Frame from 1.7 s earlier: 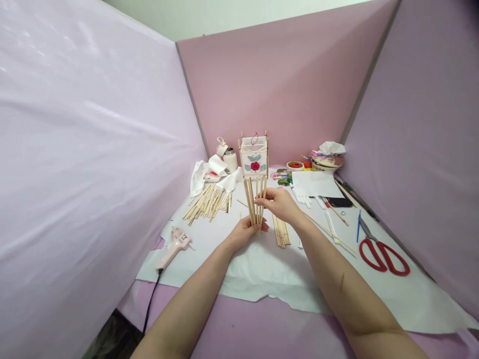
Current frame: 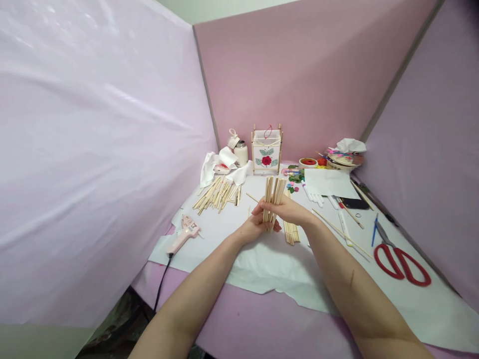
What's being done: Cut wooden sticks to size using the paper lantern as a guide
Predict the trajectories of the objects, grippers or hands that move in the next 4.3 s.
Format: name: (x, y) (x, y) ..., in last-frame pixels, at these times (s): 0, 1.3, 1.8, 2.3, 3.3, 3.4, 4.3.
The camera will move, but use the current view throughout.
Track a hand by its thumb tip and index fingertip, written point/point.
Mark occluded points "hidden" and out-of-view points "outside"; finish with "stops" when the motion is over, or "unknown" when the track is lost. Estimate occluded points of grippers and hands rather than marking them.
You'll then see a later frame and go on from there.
single wooden stick: hidden hidden (231, 201) (259, 202) hidden hidden hidden
left hand: (277, 224)/(278, 228) (228, 195)/(225, 195) (236, 211)/(236, 212) (259, 223)/(262, 222) (278, 222)/(277, 225) (278, 223)/(277, 225) (278, 225)/(281, 229)

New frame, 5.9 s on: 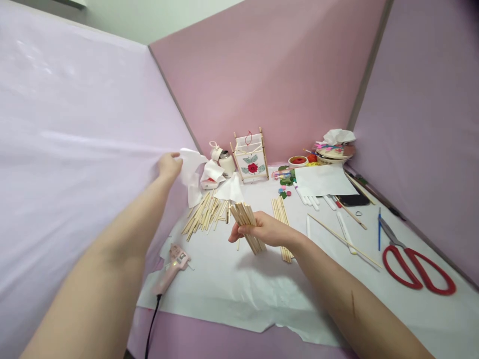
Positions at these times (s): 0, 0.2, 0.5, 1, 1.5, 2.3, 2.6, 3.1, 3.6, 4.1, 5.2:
bundle of wooden sticks: (249, 228) (249, 230) (247, 234) (249, 232) (229, 249) (204, 345) (203, 338) (224, 258) (270, 207) (257, 219) (253, 217)
white paper sheet: (192, 170) (188, 175) (199, 179) (225, 217) (225, 218) (275, 224) (274, 224) (236, 203) (208, 219) stops
left hand: (187, 161)/(183, 158) (186, 166)/(183, 157) (192, 170)/(193, 157) (219, 212)/(219, 201) (222, 206)/(223, 205) (263, 212)/(265, 209) (259, 213)/(262, 207) (221, 193)/(225, 189) (255, 214)/(273, 213) (274, 238)/(278, 240) (269, 232)/(275, 228)
right hand: (238, 230)/(233, 238) (239, 231)/(234, 239) (236, 237)/(231, 244) (238, 234)/(233, 241) (221, 258)/(216, 268) (215, 339)/outside (217, 331)/(206, 353) (224, 273)/(211, 289) (258, 202)/(252, 207) (246, 216)/(241, 220) (255, 209)/(256, 211)

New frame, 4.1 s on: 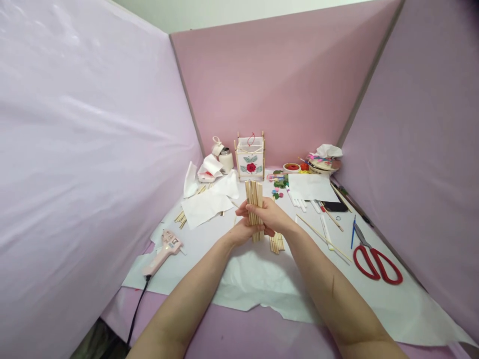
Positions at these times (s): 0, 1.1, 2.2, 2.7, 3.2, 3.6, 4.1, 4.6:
bundle of wooden sticks: (255, 209) (251, 213) (253, 214) (251, 212) (207, 194) (226, 200) (238, 214) (239, 219)
single wooden stick: hidden (263, 205) (271, 204) (282, 198) (283, 196) (294, 191) (302, 191) (323, 182)
left hand: (269, 228)/(271, 231) (264, 223)/(268, 221) (265, 219)/(265, 221) (255, 213)/(255, 210) (212, 193)/(210, 194) (226, 207)/(225, 211) (230, 222)/(228, 220) (237, 208)/(227, 204)
right hand: (247, 205)/(242, 208) (255, 200)/(255, 202) (274, 186)/(276, 189) (286, 179)/(289, 183) (288, 178)/(290, 182) (302, 173)/(303, 177) (312, 172)/(314, 177) (333, 167)/(336, 170)

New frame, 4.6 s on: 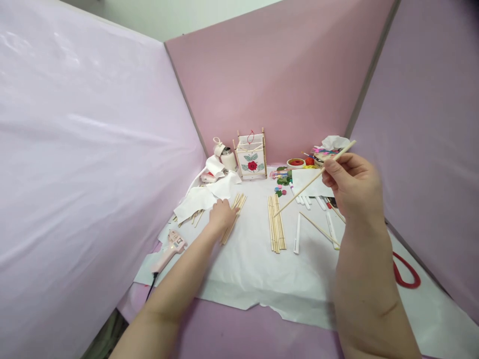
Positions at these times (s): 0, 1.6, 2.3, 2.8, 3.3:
bundle of wooden sticks: (234, 218) (229, 207) stops
single wooden stick: (315, 178) (292, 178) (288, 178) stops
white paper sheet: (194, 203) (197, 179) (205, 167) (205, 167) hidden
white paper sheet: (225, 185) hidden (218, 193) (211, 184) (198, 174)
left hand: (238, 207)/(228, 203) (193, 173)/(191, 176) (209, 207)/(211, 200) (199, 188)/(201, 191) (191, 172)/(192, 170)
right hand: (324, 161)/(329, 165) (297, 165)/(300, 169) (292, 165)/(296, 168) (291, 167)/(294, 170) (289, 167)/(292, 173)

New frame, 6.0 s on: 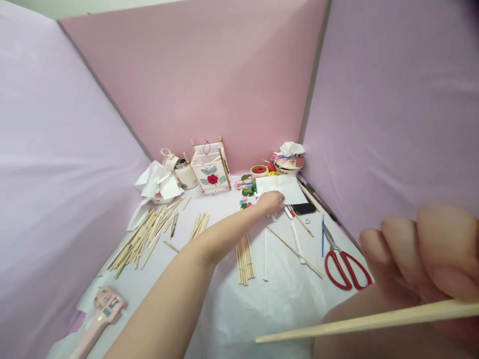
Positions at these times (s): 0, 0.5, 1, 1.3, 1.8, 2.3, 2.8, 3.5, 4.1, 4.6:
single wooden stick: (374, 322) (304, 246) (271, 212) (259, 199) (219, 176) (219, 168) (219, 164) stops
white paper sheet: hidden (221, 196) (127, 163) (139, 164) (143, 168) stops

